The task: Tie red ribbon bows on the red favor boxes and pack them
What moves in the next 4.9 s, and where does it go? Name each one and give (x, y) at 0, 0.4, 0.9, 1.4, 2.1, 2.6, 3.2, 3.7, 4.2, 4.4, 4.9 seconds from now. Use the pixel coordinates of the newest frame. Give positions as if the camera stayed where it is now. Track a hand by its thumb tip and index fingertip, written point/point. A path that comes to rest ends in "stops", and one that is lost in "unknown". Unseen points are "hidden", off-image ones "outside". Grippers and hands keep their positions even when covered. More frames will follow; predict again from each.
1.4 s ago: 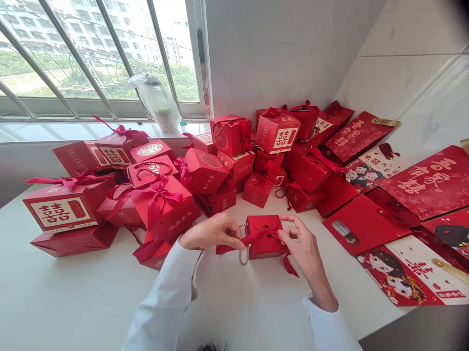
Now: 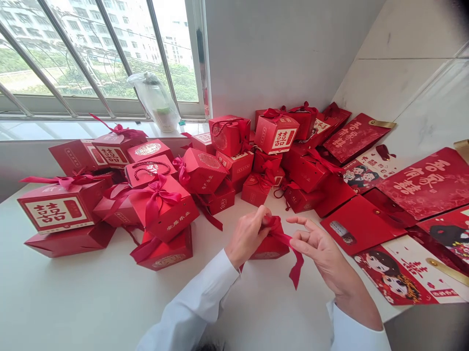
left hand: (267, 227)/(273, 220) (279, 238)/(272, 232) (276, 239)/(276, 233) (266, 233)/(278, 232) (269, 229)/(276, 233) (269, 230)/(274, 239) (267, 229)/(277, 235) (265, 223)/(273, 218) (265, 225)/(273, 217) (265, 228)/(269, 213) (270, 230)/(268, 214)
right hand: (291, 236)/(286, 221) (300, 223)/(296, 214) (279, 220)/(284, 203) (283, 243)/(285, 229) (282, 225)/(279, 219) (279, 217)/(280, 223) (278, 232)/(276, 238) (277, 229)/(277, 237) (277, 228)/(275, 235) (275, 228)/(275, 236) (277, 230)/(279, 232)

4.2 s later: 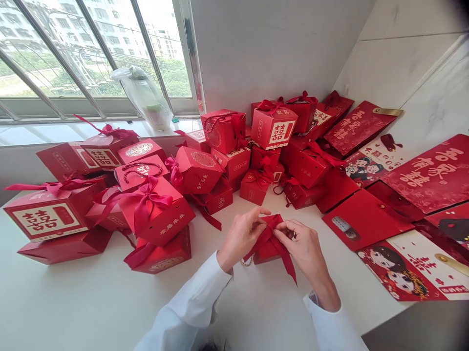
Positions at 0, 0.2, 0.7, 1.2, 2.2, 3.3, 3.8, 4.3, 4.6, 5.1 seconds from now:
left hand: (263, 225)/(272, 216) (264, 228)/(268, 212) (268, 230)/(267, 213) (269, 230)/(265, 212) (254, 227)/(256, 214) (262, 226)/(262, 216) (264, 223)/(262, 215) (262, 220)/(264, 214) (267, 223)/(270, 223) (262, 246)/(266, 254)
right hand: (276, 228)/(275, 235) (275, 228)/(275, 235) (276, 229)/(279, 231) (282, 228)/(277, 229) (297, 235)/(288, 238) (275, 238)/(267, 246) (267, 287)/(266, 289) (284, 254)/(281, 260) (292, 240)/(291, 237) (292, 234)/(286, 231)

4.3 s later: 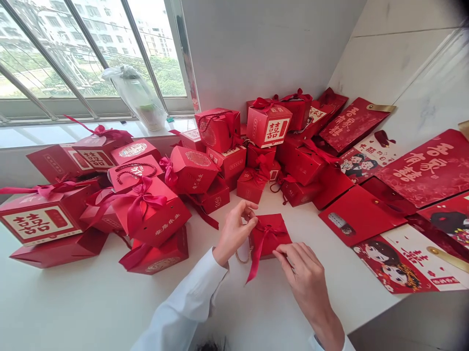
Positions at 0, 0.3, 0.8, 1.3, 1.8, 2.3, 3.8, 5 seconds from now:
left hand: (257, 219)/(259, 212) (262, 221)/(266, 221) (258, 244)/(261, 252) (272, 230)/(269, 237) (266, 231)/(268, 239) (265, 234)/(268, 242) (264, 228)/(265, 238) (270, 228)/(273, 229)
right hand: (280, 252)/(277, 257) (287, 238)/(286, 234) (287, 232)/(281, 229) (290, 233)/(283, 230) (290, 232)/(282, 230) (292, 239)/(283, 235) (277, 235)/(273, 236) (277, 228)/(273, 231)

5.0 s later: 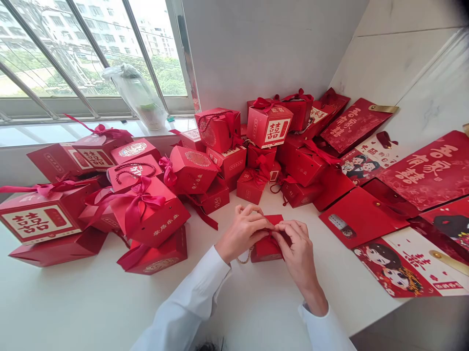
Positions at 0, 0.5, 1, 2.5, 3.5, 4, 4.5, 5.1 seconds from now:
left hand: (269, 230)/(273, 230) (267, 229)/(268, 235) (264, 222)/(266, 227) (267, 225)/(267, 236) (269, 233)/(268, 237) (269, 227)/(269, 234) (262, 230)/(266, 238) (269, 226)/(269, 235)

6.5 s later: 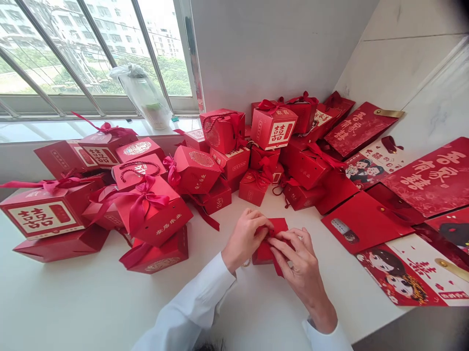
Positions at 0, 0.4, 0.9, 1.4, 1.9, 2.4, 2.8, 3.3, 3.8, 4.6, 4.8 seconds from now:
left hand: (263, 227)/(275, 231) (258, 223)/(269, 226) (257, 221)/(265, 223) (255, 223)/(261, 224) (254, 224)/(262, 224) (253, 224)/(261, 225) (258, 221)/(263, 220) (256, 221)/(263, 218) stops
right hand: (278, 247)/(268, 239) (282, 249)/(273, 237) (290, 241)/(282, 237) (286, 236)/(284, 225) (296, 231)/(290, 229) (296, 231)/(290, 229) (292, 231)/(291, 226) (295, 231)/(289, 229) (297, 231)/(290, 230) (295, 232)/(290, 231) (296, 232)/(293, 227)

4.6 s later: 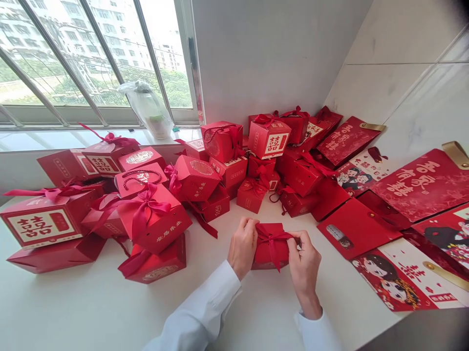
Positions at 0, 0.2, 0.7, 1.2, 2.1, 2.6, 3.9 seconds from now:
left hand: (252, 227)/(261, 225) (251, 226)/(261, 223) (257, 250)/(250, 251) (251, 241)/(258, 254) (263, 247)/(258, 244) (263, 248)/(256, 245) (260, 248)/(253, 236)
right hand: (292, 239)/(287, 238) (293, 238)/(290, 234) (282, 263)/(274, 253) (284, 263)/(275, 260) (285, 265)/(276, 265) (283, 256)/(274, 247) (281, 241)/(268, 244)

